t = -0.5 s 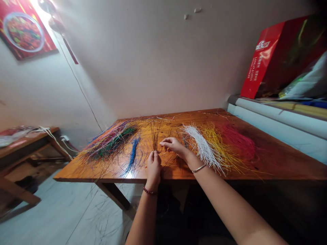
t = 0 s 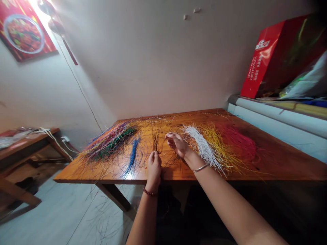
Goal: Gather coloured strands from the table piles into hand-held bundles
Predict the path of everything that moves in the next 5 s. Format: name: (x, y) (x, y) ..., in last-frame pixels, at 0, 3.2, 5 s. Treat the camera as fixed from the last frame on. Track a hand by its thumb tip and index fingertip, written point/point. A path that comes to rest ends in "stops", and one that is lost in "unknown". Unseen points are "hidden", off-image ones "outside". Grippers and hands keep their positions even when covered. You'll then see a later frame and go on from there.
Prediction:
right hand: (168, 136)/(166, 137) (157, 149)/(159, 152) unknown

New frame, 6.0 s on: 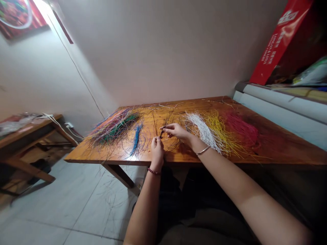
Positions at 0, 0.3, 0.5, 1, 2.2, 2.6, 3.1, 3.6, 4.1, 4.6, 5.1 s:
bundle of dark strands: (157, 133) (157, 132) (158, 131) (160, 134) (166, 134) (168, 136) (169, 134) (159, 130) (167, 133) (245, 106) (164, 145)
right hand: (163, 130)/(161, 130) (165, 128)/(163, 126) (167, 125)/(165, 124) (164, 130)/(163, 131) (162, 138)/(160, 139) (165, 127)/(169, 134) (198, 99)/(199, 108) (169, 130)/(174, 132) (167, 118)/(170, 128) (268, 48)/(277, 68) (163, 155)/(170, 156)

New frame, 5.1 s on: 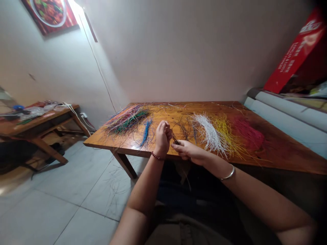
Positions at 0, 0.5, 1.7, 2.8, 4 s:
bundle of dark strands: (174, 137) (189, 138) (196, 132) (200, 129) (196, 135)
left hand: (166, 122)/(168, 128) (164, 133)/(165, 134) (189, 153)/(188, 152) (127, 144)/(121, 140) (161, 145)/(162, 146)
right hand: (172, 145)/(178, 147) (185, 131)/(181, 130) (200, 113)/(200, 117) (209, 108)/(209, 113) (193, 125)/(196, 124)

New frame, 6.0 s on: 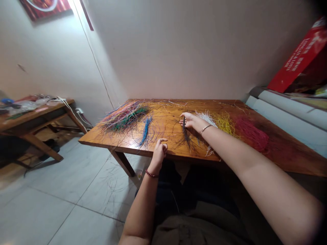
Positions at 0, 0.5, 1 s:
left hand: (166, 147)/(167, 141) (166, 126)/(162, 121) (165, 127)/(160, 122)
right hand: (179, 117)/(180, 117) (176, 132)/(175, 136) (177, 143)/(177, 145)

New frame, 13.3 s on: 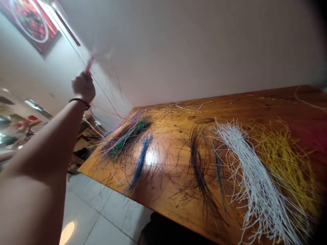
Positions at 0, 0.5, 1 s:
bundle of pink and purple strands: (89, 68) (76, 60) (3, 54)
left hand: (87, 72)/(89, 80) (77, 62)/(77, 72) (2, 60)/(19, 74)

